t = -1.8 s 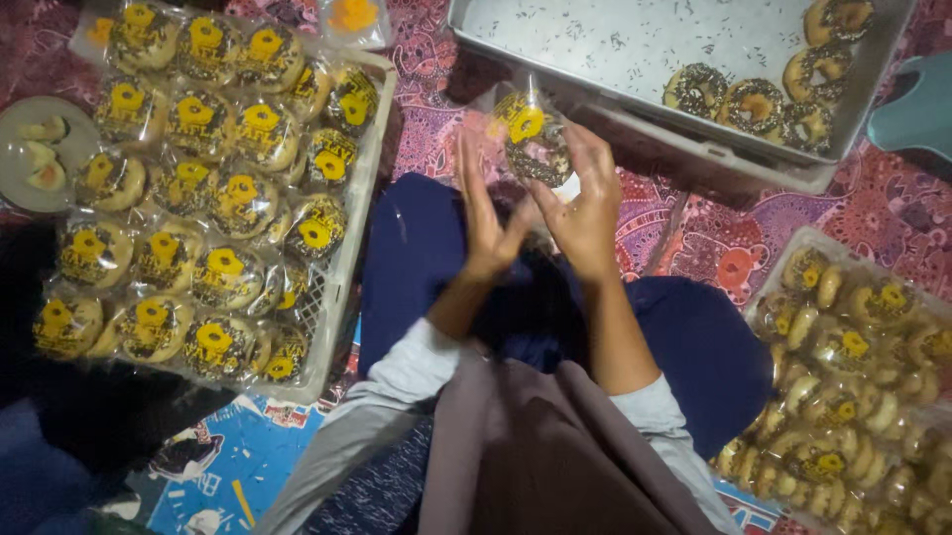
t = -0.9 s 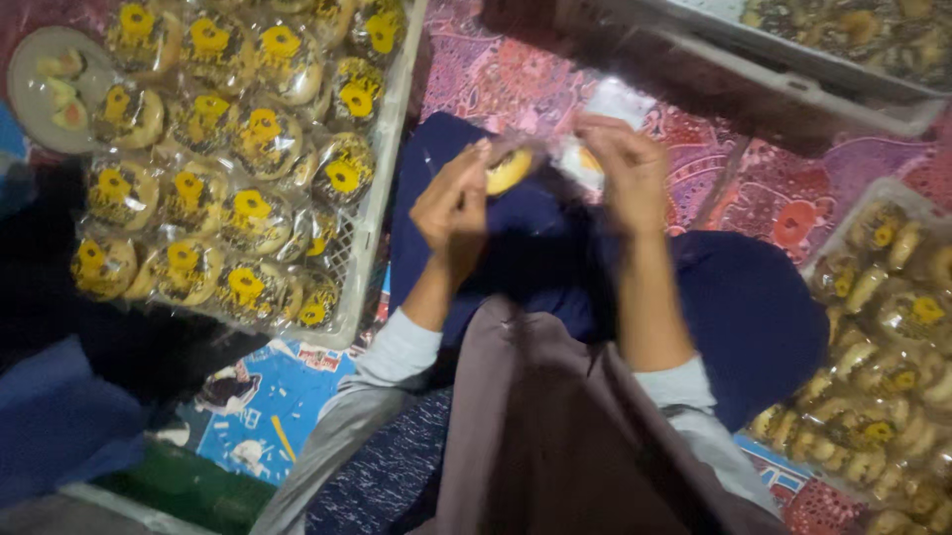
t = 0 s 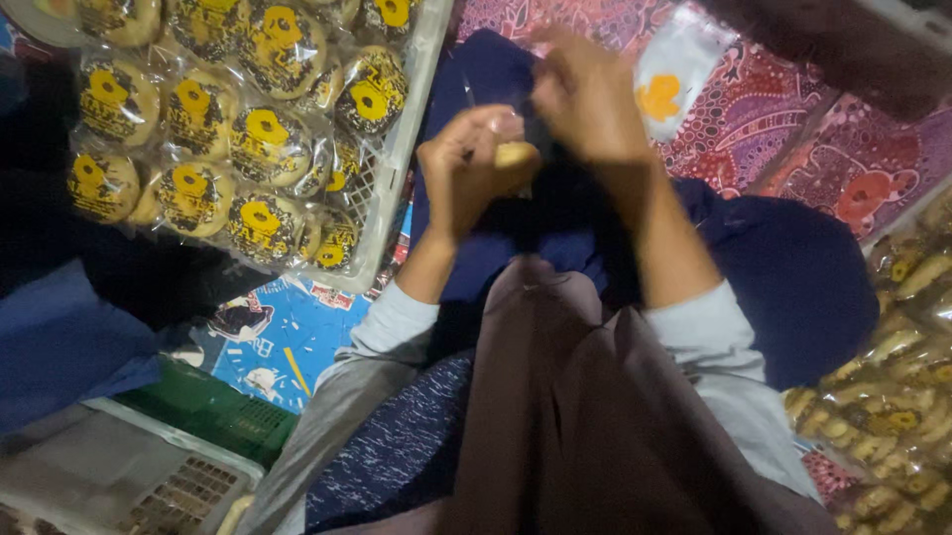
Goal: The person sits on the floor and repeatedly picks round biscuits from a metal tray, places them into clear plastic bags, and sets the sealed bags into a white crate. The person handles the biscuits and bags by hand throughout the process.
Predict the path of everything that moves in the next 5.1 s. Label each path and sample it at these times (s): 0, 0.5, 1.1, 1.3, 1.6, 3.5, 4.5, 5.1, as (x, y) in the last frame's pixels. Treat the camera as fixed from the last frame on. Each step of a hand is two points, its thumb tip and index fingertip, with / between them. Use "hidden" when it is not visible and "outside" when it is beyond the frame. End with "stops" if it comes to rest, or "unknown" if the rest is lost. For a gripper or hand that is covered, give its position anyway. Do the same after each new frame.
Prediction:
ring biscuit with chocolate sprinkles: (513, 158) (522, 164) (577, 116) (726, 110) hidden (750, 140) stops
ring biscuit with chocolate sprinkles: hidden hidden hidden hidden hidden outside outside (655, 19)
clear plastic bag with yellow logo: (510, 149) (517, 142) (578, 113) (726, 110) hidden (750, 140) stops
clear plastic bag with yellow logo: hidden hidden hidden hidden (689, 55) outside outside outside
left hand: (488, 122)/(498, 113) (467, 122)/(483, 114) (543, 136)/(541, 143) (663, 99)/(668, 74) (676, 73)/(683, 65) outside outside outside
right hand: (548, 80)/(552, 50) (546, 134)/(524, 124) (592, 140)/(611, 126) (691, 128)/(737, 103) (755, 119)/(801, 104) outside (622, 48)/outside (633, 61)/outside

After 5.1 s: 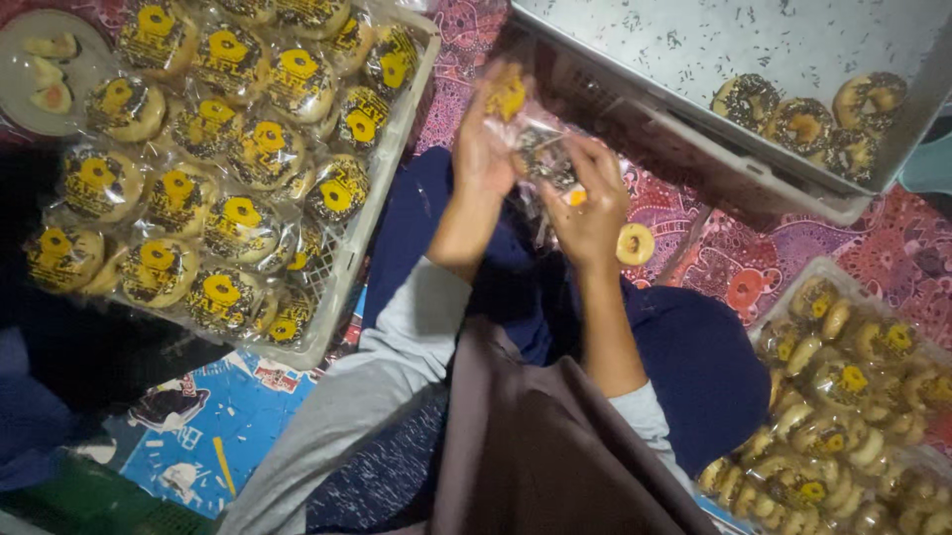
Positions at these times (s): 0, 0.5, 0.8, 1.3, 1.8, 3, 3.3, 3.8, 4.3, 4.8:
ring biscuit with chocolate sprinkles: (546, 156) (559, 142) (538, 169) (493, 215) (456, 239) (456, 258) (475, 274) (486, 275) (486, 244) (469, 217)
clear plastic bag with yellow logo: (518, 116) (547, 122) (535, 158) (494, 213) (458, 230) (458, 255) (475, 261) (485, 262) (487, 228) (470, 215)
left hand: (469, 78)/(498, 57) (556, 203)/(520, 144) (523, 187)/(526, 169) (471, 203)/(474, 195) (437, 204)/(440, 196) (431, 228)/(416, 204) (460, 230)/(468, 223) (468, 239)/(473, 233) (466, 213)/(469, 204) (442, 224)/(442, 232)
right hand: (545, 185)/(567, 138) (557, 170)/(588, 126) (559, 185)/(555, 158) (523, 213)/(528, 208) (461, 249)/(459, 252) (482, 244)/(467, 222) (496, 224)/(480, 222) (504, 212)/(483, 219) (508, 186)/(504, 198) (506, 212)/(509, 222)

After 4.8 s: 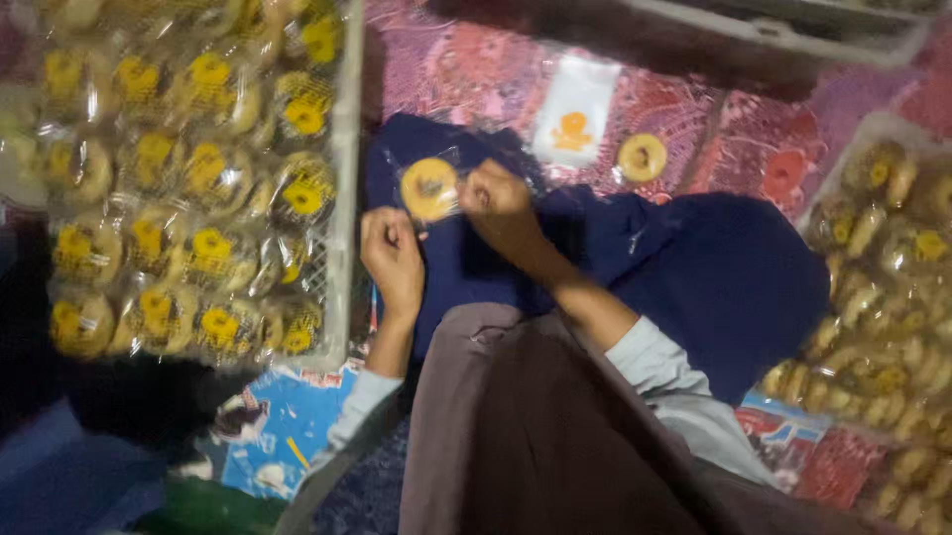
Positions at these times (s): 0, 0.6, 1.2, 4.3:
ring biscuit with chocolate sprinkles: (641, 156) (655, 145) (764, 140) hidden
ring biscuit with chocolate sprinkles: (430, 189) (641, 144) (725, 134) hidden
clear plastic bag with yellow logo: (641, 156) (655, 145) (764, 140) hidden
clear plastic bag with yellow logo: (430, 186) (641, 144) (732, 132) hidden
left hand: (404, 206)/(407, 214) (642, 144)/(637, 147) (720, 154)/(705, 97) (633, 190)/(639, 178)
right hand: (468, 169)/(475, 179) (652, 132)/(662, 132) (816, 146)/(789, 125) unknown

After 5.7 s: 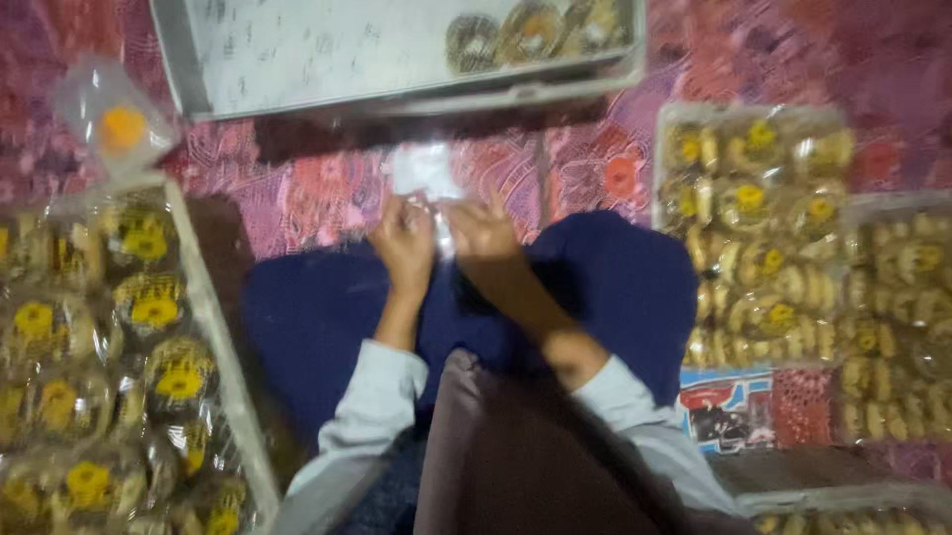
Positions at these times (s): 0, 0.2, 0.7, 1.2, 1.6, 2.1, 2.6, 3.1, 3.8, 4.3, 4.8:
ring biscuit with chocolate sprinkles: (473, 42) (473, 42) (446, 32) (374, 144) (330, 211) (284, 342) (247, 419) (254, 376) (311, 402) (222, 343) (426, 236)
clear plastic bag with yellow logo: (436, 208) (414, 159) (336, 170) (342, 159) (349, 171) (321, 301) (306, 367) (292, 328) (331, 371) (248, 325) (430, 235)
left hand: (423, 201)/(411, 185) (418, 193)/(385, 163) (309, 143)/(322, 140) (307, 146)/(328, 138) (348, 178)/(375, 148) (349, 332)/(336, 315) (278, 352)/(286, 337) (267, 375)/(251, 356) (288, 358)/(300, 348) (232, 385)/(244, 386) (398, 250)/(392, 250)
right hand: (447, 211)/(439, 190) (424, 196)/(423, 160) (505, 61)/(460, 1) (447, 187)/(445, 118) (391, 226)/(396, 180) (362, 306)/(354, 276) (284, 373)/(275, 360) (326, 369)/(311, 336) (334, 335)/(329, 328) (289, 323)/(289, 325) (432, 220)/(434, 193)

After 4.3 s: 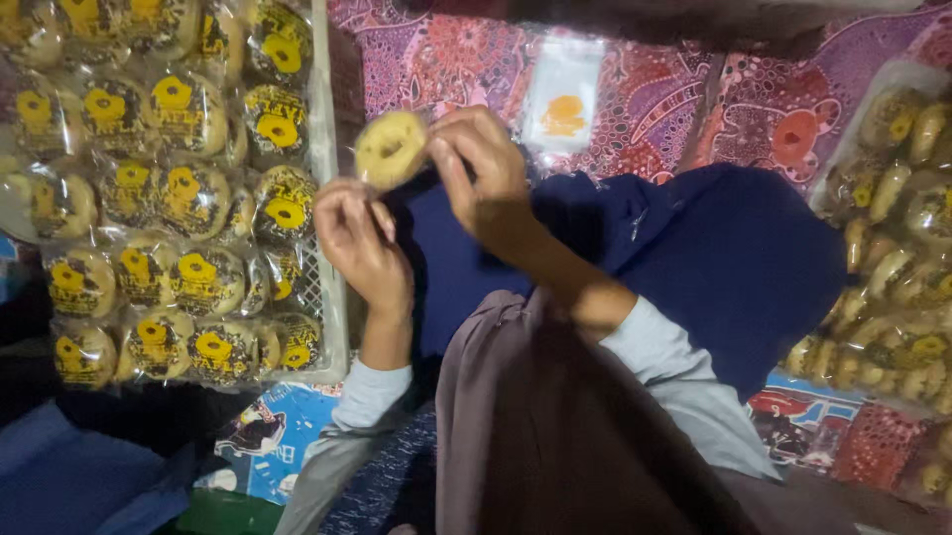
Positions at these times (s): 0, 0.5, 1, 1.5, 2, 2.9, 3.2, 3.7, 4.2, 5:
ring biscuit with chocolate sprinkles: (391, 149) (575, 127) hidden hidden hidden (641, 133) stops
ring biscuit with chocolate sprinkles: outside outside outside outside outside outside (568, 67) (517, 125) (466, 214) (432, 245)
clear plastic bag with yellow logo: (391, 149) (575, 127) hidden hidden hidden (641, 133) stops
clear plastic bag with yellow logo: hidden hidden (593, 71) (629, 130) (641, 102) (508, 21) (517, 38) (503, 111) (466, 210) (427, 229)
left hand: (365, 204)/(373, 210) (547, 129)/(540, 127) (591, 55)/(588, 60) (615, 99)/(615, 91) (629, 138)/(608, 91) (482, 9)/(510, 4) (457, 17)/outside (546, 201)/(505, 139) (482, 230)/(448, 174) (405, 195)/(415, 190)
right hand: (445, 158)/(443, 161) (586, 110)/(600, 80) (663, 77)/(681, 47) (676, 121)/(669, 106) (638, 149)/(652, 103) outside (578, 120)/(602, 46) (532, 153)/(540, 89) (466, 180)/(461, 179) (425, 220)/(428, 214)

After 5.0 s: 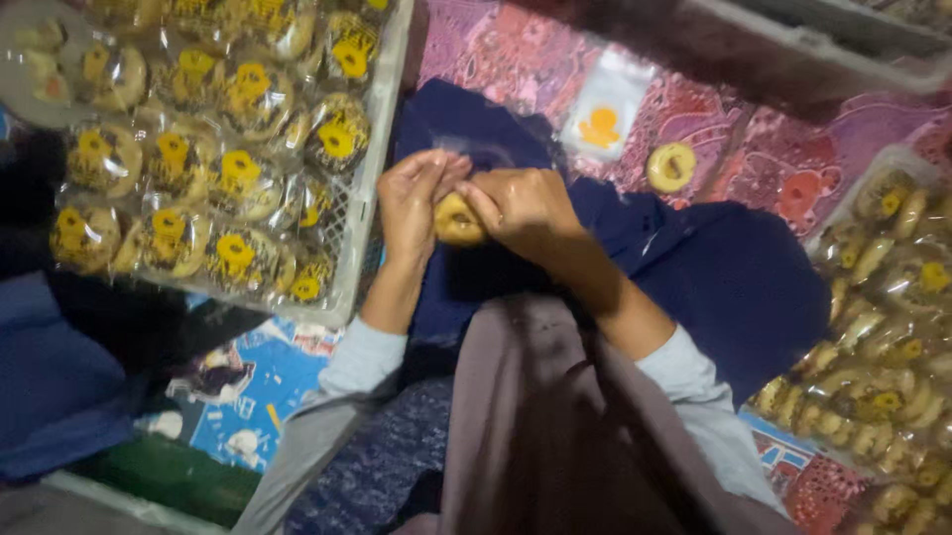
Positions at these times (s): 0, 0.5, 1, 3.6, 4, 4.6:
ring biscuit with chocolate sprinkles: (460, 218) (501, 217) (484, 194) hidden hidden hidden
clear plastic bag with yellow logo: (460, 201) (498, 199) (477, 183) hidden hidden hidden
clear plastic bag with yellow logo: hidden hidden hidden (628, 114) (650, 109) (687, 112)
left hand: (442, 163)/(452, 162) (450, 174)/(453, 169) (434, 156)/(449, 150) (617, 99)/(628, 80) (644, 97)/(652, 94) (664, 99)/(676, 77)
right hand: (467, 187)/(469, 183) (541, 134)/(544, 107) (498, 168)/(482, 154) unknown

